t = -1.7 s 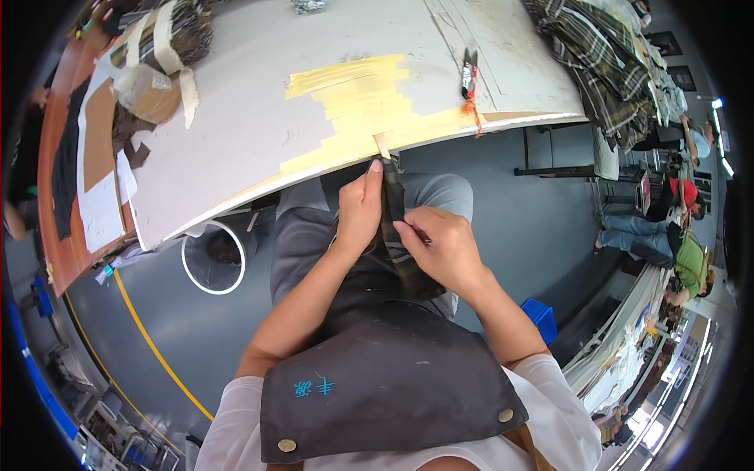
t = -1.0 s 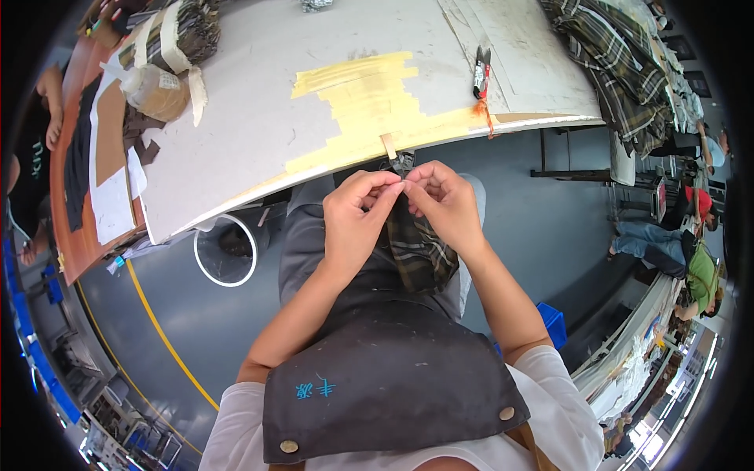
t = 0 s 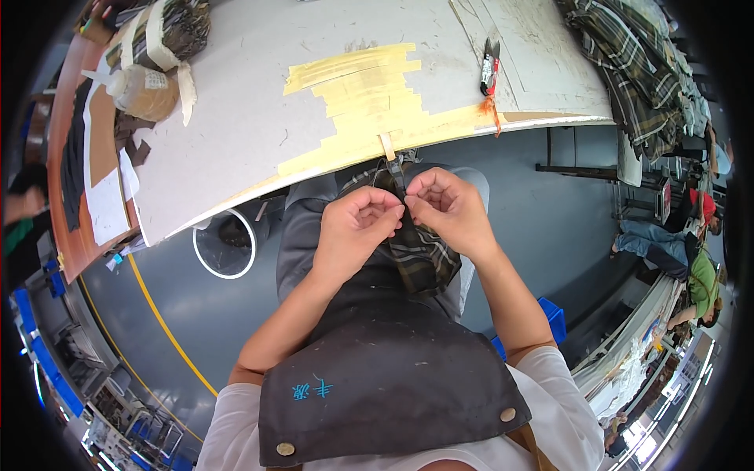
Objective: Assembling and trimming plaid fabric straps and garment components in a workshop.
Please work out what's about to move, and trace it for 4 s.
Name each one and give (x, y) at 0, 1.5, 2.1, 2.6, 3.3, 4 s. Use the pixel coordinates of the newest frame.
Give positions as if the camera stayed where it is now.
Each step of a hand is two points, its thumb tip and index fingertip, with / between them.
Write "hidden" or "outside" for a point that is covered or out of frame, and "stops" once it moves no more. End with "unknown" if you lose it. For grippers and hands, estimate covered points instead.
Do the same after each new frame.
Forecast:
left hand: (399, 210)/(398, 205) (401, 206)/(400, 201) (402, 205)/(398, 203) (401, 204)/(399, 202) (402, 200)/(397, 198) (398, 187)/(392, 183)
right hand: (407, 201)/(411, 193) (419, 206)/(420, 202) (418, 208)/(417, 205) (419, 207)/(415, 206) (415, 188)/(415, 181) (410, 177)/(411, 172)

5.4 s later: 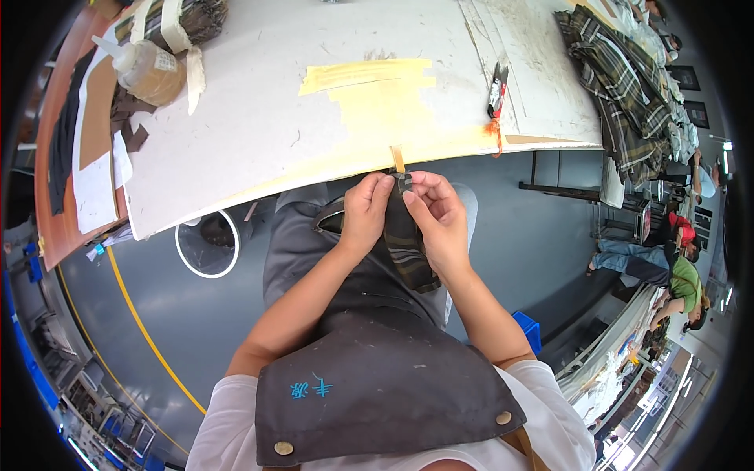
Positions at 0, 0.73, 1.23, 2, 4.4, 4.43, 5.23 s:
olive plaid fabric piece with strap: (403, 235) (402, 235) (399, 252) (388, 299) outside stops
olive plaid fabric piece with strap: (615, 71) (615, 71) (615, 71) (615, 71) (677, 132) (672, 148) (459, 298)
left hand: (388, 178)/(391, 182) (389, 172)/(388, 181) (380, 233)/(365, 235) (371, 336)/(401, 290) (607, 79)/(627, 4) (614, 127)/(645, 53) (430, 270)/(442, 248)
right hand: (408, 189)/(410, 179) (406, 198)/(409, 175) (418, 273)/(422, 254) (431, 329)/(433, 315) (713, 257)/(717, 234) (705, 265)/(710, 243) (484, 299)/(482, 262)

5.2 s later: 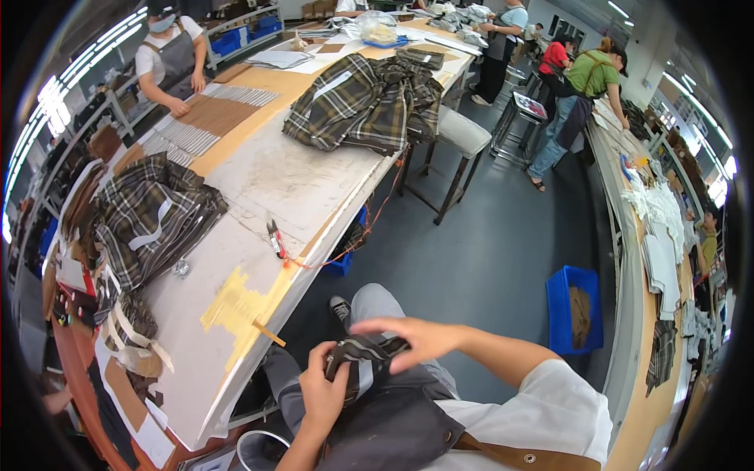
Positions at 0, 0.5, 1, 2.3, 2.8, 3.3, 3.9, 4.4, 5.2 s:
olive plaid fabric piece with strap: (363, 363) (335, 359) (313, 355) (316, 367) (317, 367) (321, 372) stops
left hand: (346, 363)/(334, 346) (305, 376)/(296, 366) (302, 366)/(300, 356) (317, 374)/(304, 376) (331, 384)/(325, 370) (339, 409)/(341, 377) (319, 371)/(329, 361) (313, 362)/(326, 354) (309, 362)/(321, 353)
right hand: (383, 347)/(364, 329) (321, 373)/(316, 362) (329, 353)/(315, 347) (346, 360)/(331, 354) (332, 363)/(321, 354) (343, 367)/(326, 361) (334, 358)/(322, 354) (323, 347)/(323, 343) (317, 345)/(321, 347)

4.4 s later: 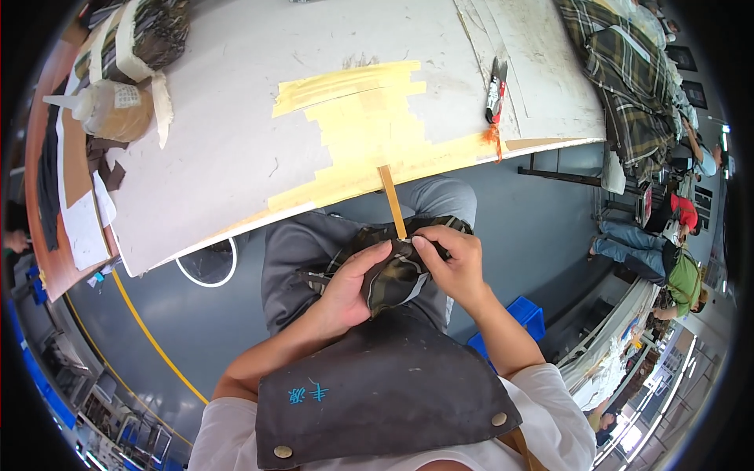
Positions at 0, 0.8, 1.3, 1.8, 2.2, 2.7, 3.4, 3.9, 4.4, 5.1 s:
olive plaid fabric piece with strap: (395, 265) (392, 267) (393, 266) (391, 262) (387, 255) (383, 234) (390, 241) (388, 238) stops
left hand: (385, 244)/(405, 245) (382, 243)/(404, 243) (383, 245)/(404, 245) (380, 232)/(401, 236) (373, 213)/(394, 214) (386, 192)/(385, 189) (384, 217)/(388, 216) (383, 217)/(386, 218) (384, 215)/(384, 214) (387, 214)/(383, 211)
right hand: (415, 243)/(417, 236) (417, 239)/(414, 240) (414, 236)/(411, 241) (414, 230)/(412, 236) (410, 217)/(408, 216) (403, 244)/(416, 238) (399, 221)/(403, 214) (397, 217)/(402, 209) (396, 215)/(400, 207) (400, 212)/(407, 201)

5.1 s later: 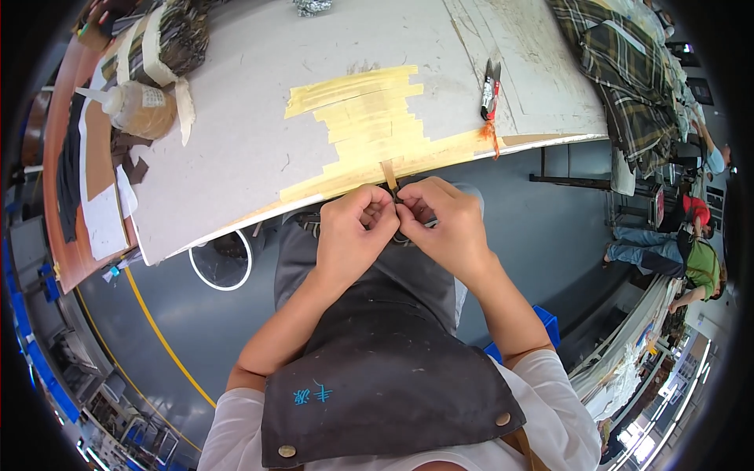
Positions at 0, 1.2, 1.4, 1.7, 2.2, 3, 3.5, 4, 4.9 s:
olive plaid fabric piece with strap: (394, 227) (396, 229) (395, 229) (394, 228) (395, 226) (391, 224) (394, 222) (392, 224) (413, 314)
left hand: (392, 210)/(387, 207) (390, 200)/(387, 201) (391, 200)/(388, 202) (389, 199)/(387, 202) (392, 199)/(388, 202) (386, 197)/(385, 193) (388, 195)/(386, 191) (379, 197)/(376, 189) (352, 356)/(401, 306)
right hand: (403, 208)/(409, 197) (408, 239)/(413, 209) (401, 210)/(408, 191) (400, 202)/(404, 193) (401, 191)/(403, 190) (406, 217)/(407, 200) (399, 183)/(401, 182) (407, 235)/(407, 216) (436, 332)/(437, 329)

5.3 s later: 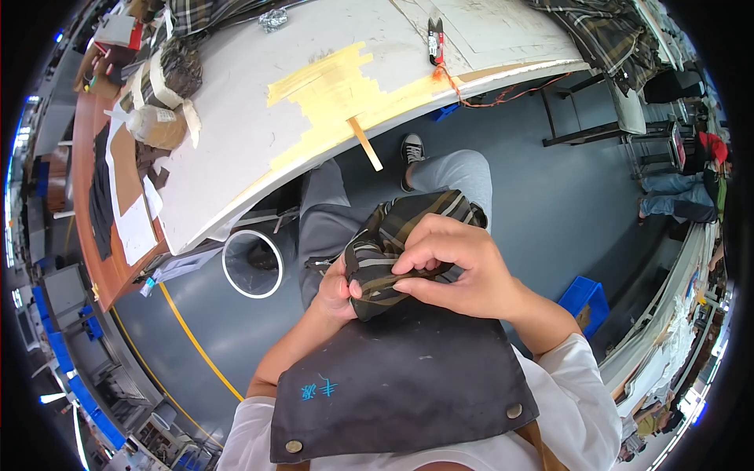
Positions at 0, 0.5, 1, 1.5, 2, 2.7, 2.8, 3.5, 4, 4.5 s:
olive plaid fabric piece with strap: (391, 250) (390, 244) (386, 254) (394, 256) (389, 253) (390, 248) (390, 248) (397, 235) stops
left hand: (340, 290)/(388, 251) (343, 283)/(368, 269) (338, 259)/(400, 238) (322, 259)/(395, 241) (303, 261)/(389, 243) (340, 262)/(364, 274) (340, 263)/(364, 274) (325, 250)/(360, 254) (328, 250)/(378, 238) (351, 254)/(372, 268)
right hand: (406, 287)/(402, 271) (398, 273)/(399, 255) (383, 279)/(381, 247) (370, 288)/(372, 249) (400, 276)/(401, 247) (403, 281)/(412, 268) (404, 278)/(413, 266) (412, 255)/(421, 255) (405, 260)/(404, 239) (416, 255)/(424, 248)

